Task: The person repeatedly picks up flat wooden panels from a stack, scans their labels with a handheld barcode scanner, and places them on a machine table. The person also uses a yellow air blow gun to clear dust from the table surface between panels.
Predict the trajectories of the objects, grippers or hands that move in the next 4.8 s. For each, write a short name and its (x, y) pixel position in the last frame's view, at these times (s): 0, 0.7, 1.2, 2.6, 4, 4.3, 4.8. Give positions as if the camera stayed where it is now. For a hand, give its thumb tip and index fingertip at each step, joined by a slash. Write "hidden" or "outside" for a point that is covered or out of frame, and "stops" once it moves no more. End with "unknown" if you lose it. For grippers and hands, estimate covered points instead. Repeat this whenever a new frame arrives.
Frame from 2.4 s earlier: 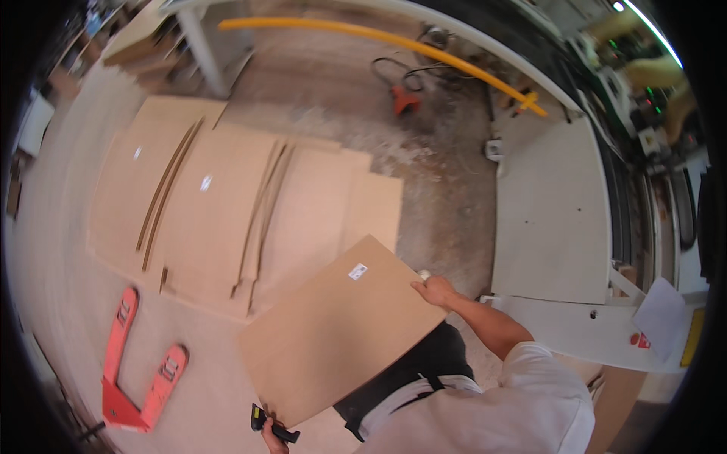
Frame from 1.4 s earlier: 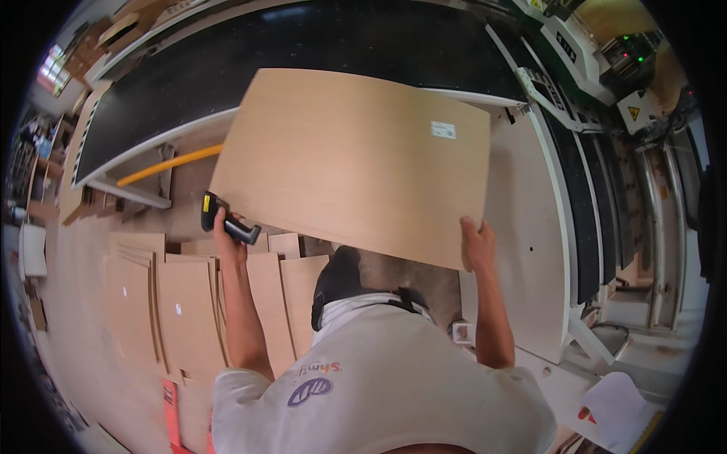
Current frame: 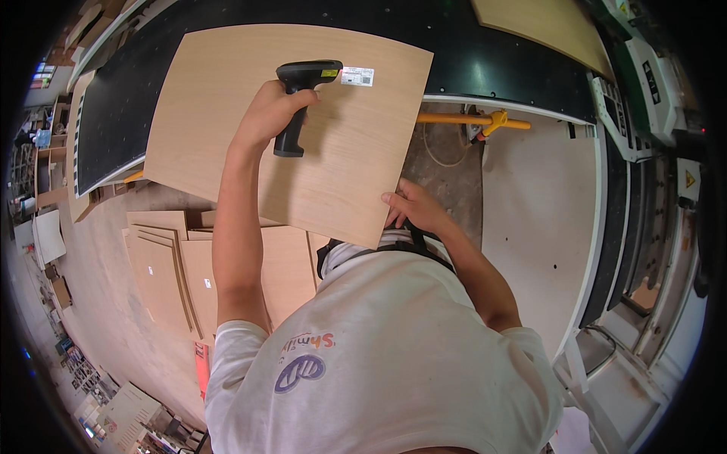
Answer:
black handheld barcode scanner: (298, 93) (277, 232) (242, 212) (230, 114) hidden hidden (240, 25)
labeled wooden panel: (290, 131) (262, 115) (243, 116) (454, 64) (445, 31) stops
labeled wooden panel: (545, 25) (545, 25) outside (215, 55) (196, 72) stops
left hand: (318, 95)/(309, 101) (289, 237)/(291, 227) (244, 223)/(243, 210) (237, 123)/(240, 135) outside stops
right hand: (385, 196)/(382, 193) (340, 192)/(338, 196) (416, 6)/outside (581, 65)/(590, 78) outside stops

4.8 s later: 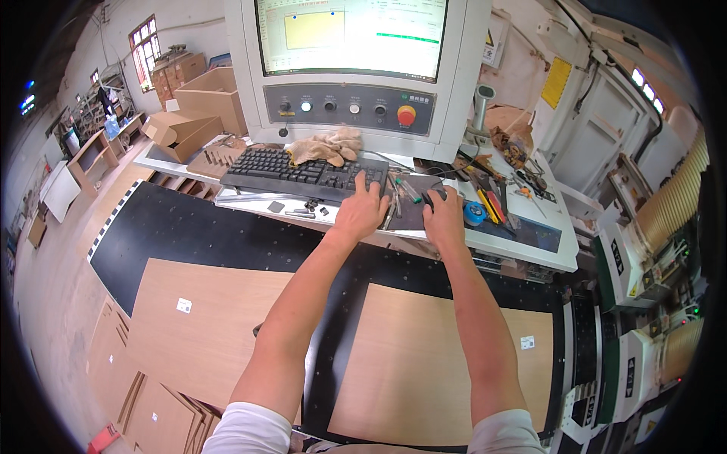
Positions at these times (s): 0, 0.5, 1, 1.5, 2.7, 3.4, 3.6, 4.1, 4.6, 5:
black handheld barcode scanner: (258, 331) (261, 333) (264, 334) (256, 336) (313, 364) outside outside hidden hidden hidden
labeled wooden panel: (437, 365) (437, 365) (454, 369) (482, 345) (521, 332) (505, 355) (508, 372) hidden hidden hidden
labeled wooden panel: (214, 329) (214, 329) (227, 324) (226, 326) (275, 351) (290, 388) (287, 427) outside hidden hidden
left hand: (387, 198)/(375, 187) (348, 229)/(336, 221) (262, 337)/(238, 342) (261, 338)/(243, 342) (312, 372)/(294, 377) outside outside unknown
right hand: (428, 208)/(431, 192) (428, 242)/(445, 218) (382, 442)/(392, 414) (416, 407)/(440, 375) (476, 389)/(497, 356) (436, 380)/(448, 357) (413, 405)/(422, 387) outside/(315, 450) outside unknown

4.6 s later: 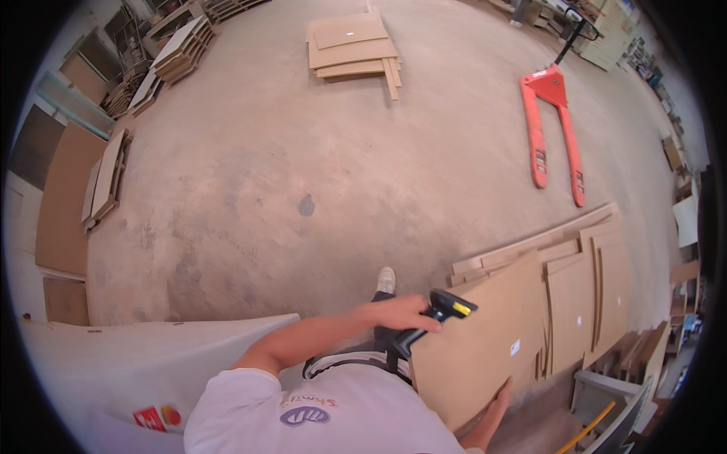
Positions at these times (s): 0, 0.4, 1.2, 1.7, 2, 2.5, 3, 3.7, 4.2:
black handheld barcode scanner: (434, 317) (292, 112) (261, 103) (293, 58) (290, 55) (286, 69) (288, 65) (407, 180) (520, 253)
labeled wooden panel: (479, 346) (417, 106) (355, 58) (353, 46) (347, 39) stops
left hand: (442, 330)/(420, 328) (293, 114)/(302, 120) (261, 102)/(264, 105) (295, 56)/(300, 59) (293, 52)/(298, 57) (291, 67)/(295, 71) (285, 66)/(285, 71) (394, 185)/(396, 184) (523, 259)/(513, 256)
right hand: (512, 374)/(501, 372) (509, 162)/(500, 161) (369, 66)/(371, 70) (358, 60)/(360, 64) (349, 53)/(350, 56) (333, 53)/(335, 56) (358, 133)/(362, 137) (289, 304)/(288, 302) (337, 284)/(335, 284)

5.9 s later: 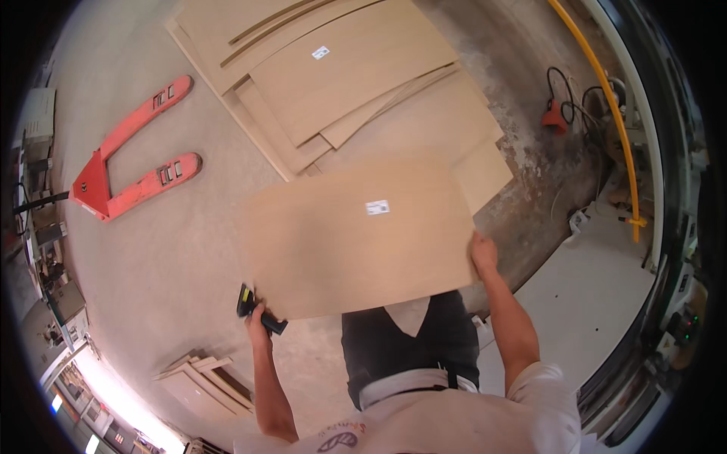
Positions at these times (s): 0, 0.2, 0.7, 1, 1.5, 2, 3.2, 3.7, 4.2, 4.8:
black handheld barcode scanner: (256, 309) (341, 277) (604, 140) (625, 127) (669, 145) (670, 127) (651, 118) (654, 120) (664, 160) (633, 66)
labeled wooden panel: hidden hidden hidden hidden (702, 227) (702, 227) (662, 165) (684, 160) hidden (665, 92)
labeled wooden panel: (358, 238) (466, 246) (622, 219) (628, 203) (646, 159) (648, 148) (601, 47) (600, 47) (628, 82) (663, 178)
left hand: (257, 302)/(264, 307) (351, 277)/(350, 287) (610, 144)/(602, 145) (631, 133)/(622, 134) (670, 153)/(666, 149) (673, 137)/(668, 131) (654, 122)/(647, 117) (658, 122)/(650, 119) (669, 164)/(663, 164) (634, 67)/(630, 69)
right hand: (475, 227)/(477, 238) (546, 287)/(534, 291) (608, 319)/(596, 321) (622, 293)/(611, 299) (649, 241)/(643, 248) (657, 228)/(651, 233) (661, 220)/(662, 227) (663, 190)/(668, 197) (661, 143)/(658, 141) (662, 267)/(654, 275)

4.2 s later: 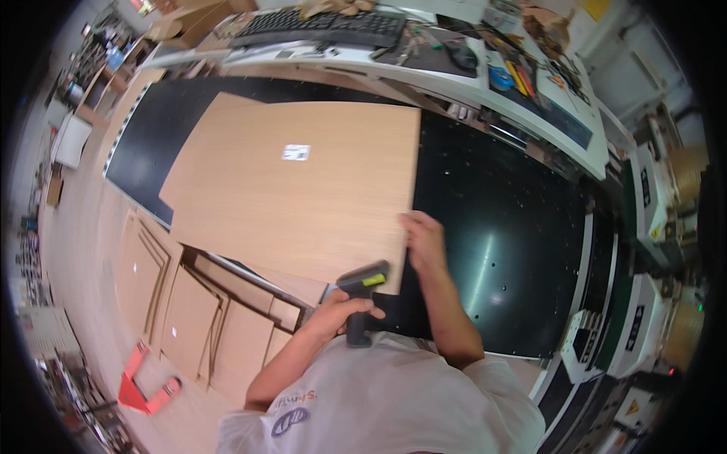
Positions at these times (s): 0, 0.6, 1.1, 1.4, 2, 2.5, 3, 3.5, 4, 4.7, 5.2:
black handheld barcode scanner: (360, 295) (231, 232) (243, 216) (243, 211) (243, 211) (243, 211) (243, 211) (243, 211) (240, 205) (228, 206) (231, 208)
labeled wooden panel: (210, 142) (270, 196) (247, 169) (247, 169) (247, 169) (247, 169) (247, 169) (247, 169) (257, 186) (247, 183) (250, 183)
labeled wooden panel: (301, 193) (467, 244) (455, 211) (455, 211) (455, 211) (455, 211) (455, 211) (474, 196) (497, 229) (533, 223) (554, 232)
left hand: (365, 300)/(371, 296) (236, 227)/(240, 231) (253, 218)/(241, 230) (282, 113)/(271, 119) (406, 47)/(394, 40) (406, 47)/(394, 40) (408, 48)/(394, 37) (259, 126)/(252, 129) (245, 204)/(229, 208) (237, 200)/(232, 202) (236, 203)/(233, 206)
right hand: (401, 217)/(399, 215) (587, 313)/(578, 328) (577, 279)/(590, 280) (485, 78)/(501, 63) (454, 62)/(461, 48) (453, 62)/(459, 48) (452, 63)/(459, 49) (468, 221)/(482, 199) (430, 290)/(458, 262) (457, 265)/(491, 232) (492, 277)/(520, 247)

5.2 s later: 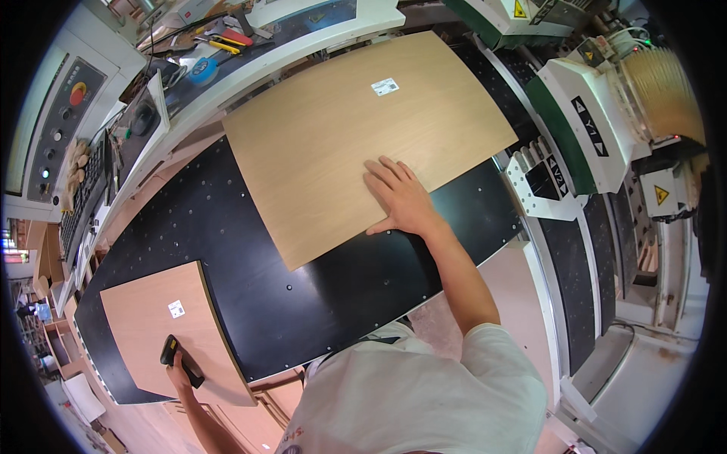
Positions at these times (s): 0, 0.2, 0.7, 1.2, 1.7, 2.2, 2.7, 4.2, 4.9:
black handheld barcode scanner: (177, 358) (180, 358) (211, 386) (262, 394) outside outside outside outside outside
labeled wooden panel: (168, 331) (171, 331) (185, 332) (188, 326) (292, 416) outside outside outside outside
labeled wooden panel: (369, 142) (372, 138) (355, 149) (335, 200) (426, 303) hidden hidden hidden hidden
left hand: (177, 351)/(180, 352) (181, 352)/(184, 353) (213, 381)/(218, 386) (254, 391)/(259, 385) outside outside outside outside outside
right hand: (372, 228)/(370, 175) (380, 225)/(378, 171) (383, 218)/(379, 165) (365, 231)/(365, 202) (304, 359)/(311, 345) (300, 432)/(299, 413) outside outside outside

